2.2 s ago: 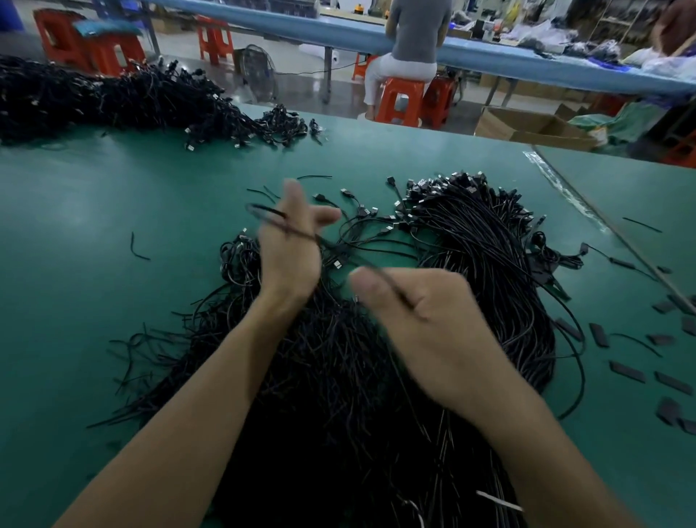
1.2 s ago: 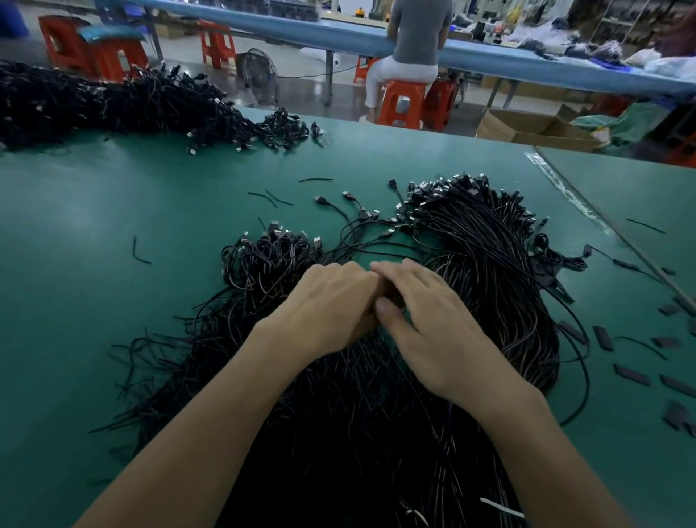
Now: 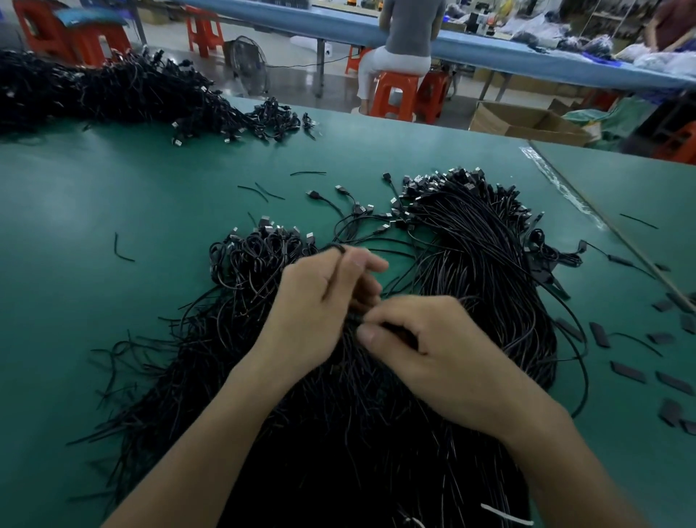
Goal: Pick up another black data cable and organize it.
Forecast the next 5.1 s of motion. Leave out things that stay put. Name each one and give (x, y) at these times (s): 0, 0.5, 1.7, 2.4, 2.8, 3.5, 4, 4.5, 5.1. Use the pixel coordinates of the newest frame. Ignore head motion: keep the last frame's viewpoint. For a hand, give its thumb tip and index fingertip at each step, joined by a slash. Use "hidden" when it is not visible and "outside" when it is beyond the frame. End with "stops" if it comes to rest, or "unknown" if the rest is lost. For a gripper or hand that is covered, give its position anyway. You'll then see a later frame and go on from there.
black USB data cable: (355, 310) (341, 288) (348, 293) (361, 332) (360, 323) (329, 272) (327, 270) (350, 287) (350, 285)
black twist tie: hidden hidden hidden hidden hidden hidden hidden (329, 263) (355, 288)
left hand: (358, 249)/(387, 270) (360, 237)/(365, 301) (369, 257)/(388, 270) (390, 278)/(355, 337) (373, 256)/(413, 305) (325, 230)/(316, 288) (320, 226)/(319, 295) (344, 232)/(393, 262) (339, 230)/(384, 287)
right hand: (359, 325)/(367, 351) (391, 276)/(373, 293) (358, 324)/(373, 355) (387, 308)/(398, 305) (366, 287)/(378, 287) (341, 376)/(359, 387) (401, 327)/(411, 345) (359, 316)/(366, 328) (367, 295)/(362, 298)

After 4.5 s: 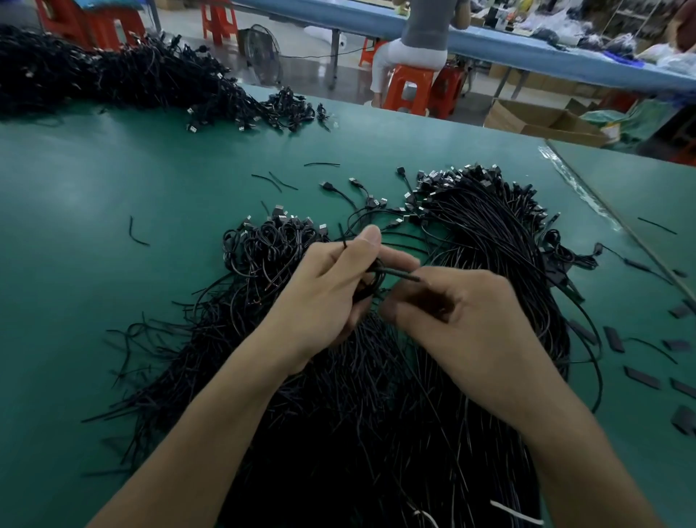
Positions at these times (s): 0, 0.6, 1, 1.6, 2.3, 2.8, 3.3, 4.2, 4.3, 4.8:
black USB data cable: (370, 279) (370, 276) (376, 318) (383, 317) (375, 314) (374, 335) (366, 333) (406, 260) (406, 246) (407, 271)
black twist tie: (350, 253) (375, 280) (375, 278) (374, 275) (380, 279) hidden hidden (404, 266) hidden hidden
left hand: (367, 222)/(414, 255) (361, 220)/(405, 279) (389, 280)/(383, 316) (405, 278)/(415, 326) (381, 306)/(395, 313) (384, 332)/(394, 338) (379, 327)/(399, 336) (409, 272)/(409, 275) (403, 264)/(411, 260) (390, 237)/(422, 252)
right hand: (379, 308)/(386, 320) (388, 287)/(381, 290) (384, 299)/(377, 304) (404, 299)/(397, 306) (397, 297)/(395, 301) (398, 325)/(400, 329) (397, 319)/(394, 324) (423, 261)/(431, 275) (422, 251)/(444, 269) (405, 276)/(434, 277)

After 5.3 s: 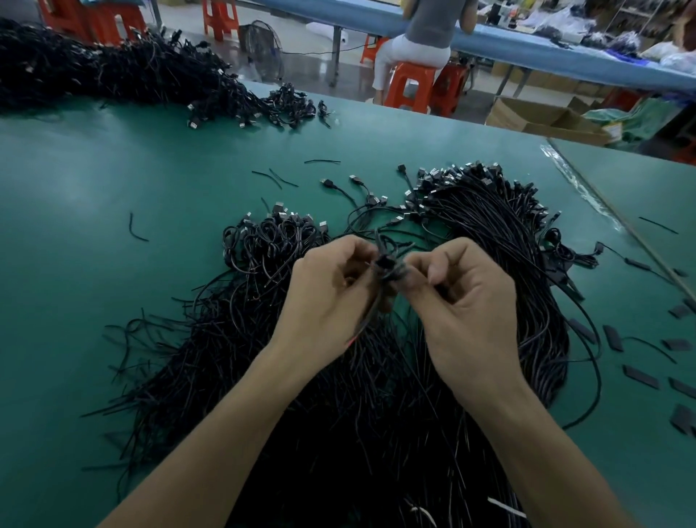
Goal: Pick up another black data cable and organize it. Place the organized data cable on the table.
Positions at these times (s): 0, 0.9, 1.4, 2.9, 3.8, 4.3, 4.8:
black USB data cable: (386, 270) (384, 283) (375, 256) hidden hidden hidden hidden
black USB data cable: hidden hidden hidden (292, 291) (464, 265) (403, 283) (434, 231)
left hand: (382, 271)/(386, 271) (395, 244)/(421, 261) (391, 276)/(390, 250) (399, 217)/(407, 245) (375, 249)/(400, 224) (385, 271)/(428, 220) (390, 203)/(383, 217)
right hand: (394, 272)/(429, 283) (393, 288)/(434, 305) (401, 294)/(415, 302) (303, 381)/(350, 401) (396, 273)/(422, 259) (390, 307)/(403, 254) (485, 234)/(453, 251)

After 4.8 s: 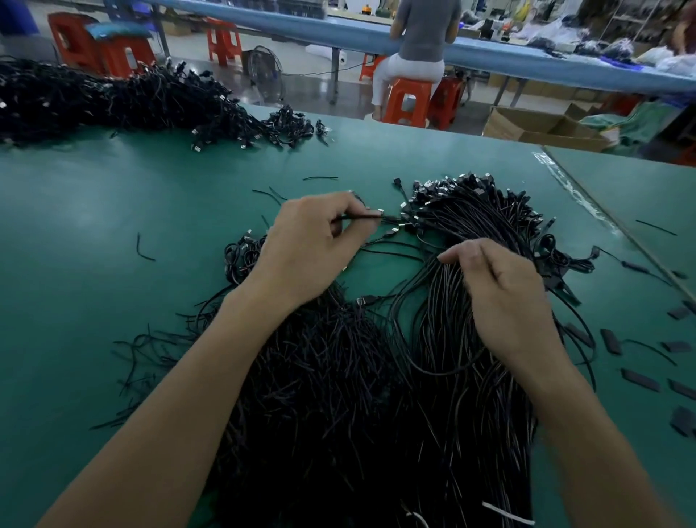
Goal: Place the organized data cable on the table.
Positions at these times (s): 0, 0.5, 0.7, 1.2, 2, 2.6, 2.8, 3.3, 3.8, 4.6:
black USB data cable: (419, 242) (413, 273) (403, 282) (355, 291) (357, 292) (334, 279) (364, 315) (380, 326) (356, 287) (348, 277)
left hand: (376, 217)/(371, 230) (386, 276)/(355, 328) (409, 285)/(373, 351) (359, 248)/(374, 282) (370, 254)/(378, 295) (330, 227)/(358, 222) (378, 275)/(381, 320) (388, 274)/(354, 327) (350, 244)/(361, 312) (337, 233)/(344, 294)
right hand: (467, 243)/(439, 260) (427, 267)/(404, 274) (395, 275)/(384, 298) (361, 296)/(362, 317) (359, 291)/(368, 320) (360, 324)/(353, 351) (372, 316)/(373, 325) (379, 299)/(392, 301) (365, 299)/(392, 290) (403, 282)/(402, 283)

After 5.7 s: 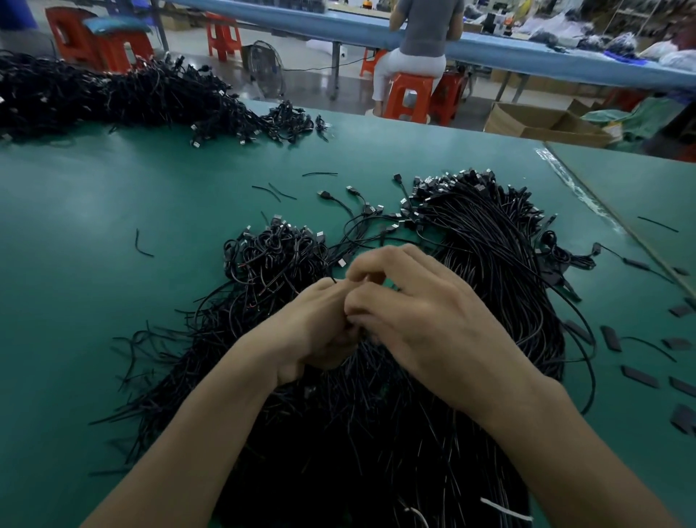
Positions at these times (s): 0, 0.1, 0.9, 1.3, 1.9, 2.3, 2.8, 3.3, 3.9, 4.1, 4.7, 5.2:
black USB data cable: (353, 321) (353, 323) (378, 320) (365, 329) (360, 334) (370, 294) (386, 248) (379, 280) (369, 277) (374, 292) (364, 282) (300, 220)
black twist tie: (339, 287) (341, 290) (358, 314) hidden hidden hidden hidden hidden hidden hidden hidden hidden
left hand: (370, 276)/(357, 332) (370, 279)/(370, 341) (391, 365)/(369, 354) (396, 366)/(371, 361) (397, 364)/(382, 350) (380, 286)/(388, 292) (379, 261)/(375, 250) (359, 244)/(384, 251) (360, 264)/(381, 256) (353, 279)/(389, 281) (371, 260)/(387, 279) (309, 228)/(296, 208)
right hand: (359, 305)/(361, 309) (359, 308)/(358, 311) (362, 328)/(349, 307) (360, 327)/(359, 330) (364, 326)/(358, 326) (387, 269)/(388, 272) (391, 260)/(381, 268) (382, 272)/(373, 288) (374, 284)/(365, 297) (377, 282)/(367, 291) (372, 282)/(364, 290) (417, 310)/(435, 303)

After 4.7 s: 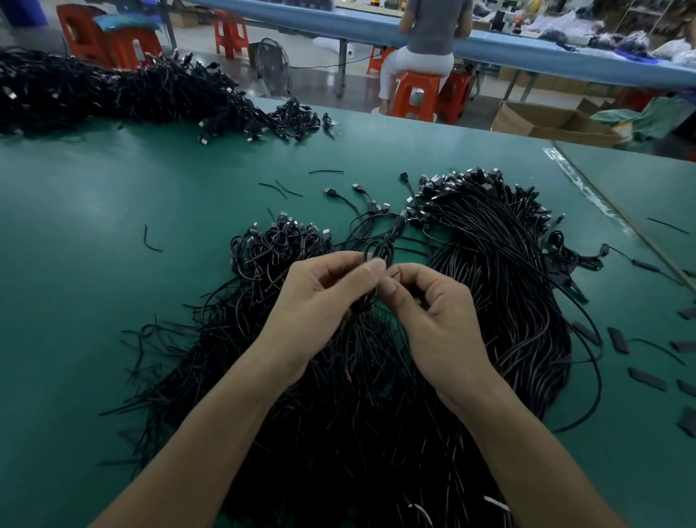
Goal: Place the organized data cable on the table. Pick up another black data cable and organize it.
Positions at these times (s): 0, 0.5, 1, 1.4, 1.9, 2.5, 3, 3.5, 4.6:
black USB data cable: (371, 279) (307, 217) (300, 236) hidden hidden hidden hidden hidden hidden
black USB data cable: hidden hidden hidden (431, 275) (257, 300) (409, 243) (390, 278) (406, 234) (343, 272)
left hand: (378, 257)/(394, 276) (316, 225)/(303, 205) (311, 224)/(312, 224) (383, 275)/(389, 255) (391, 241)/(407, 246) (382, 241)/(383, 235) (384, 274)/(385, 273) (384, 239)/(357, 301) (336, 208)/(374, 204)
right hand: (379, 279)/(371, 287) (422, 308)/(440, 301) (455, 319)/(461, 329) (456, 260)/(431, 276) (283, 369)/(302, 396) (414, 282)/(411, 227) (403, 275)/(407, 295) (461, 226)/(447, 256) (364, 305)/(386, 344)

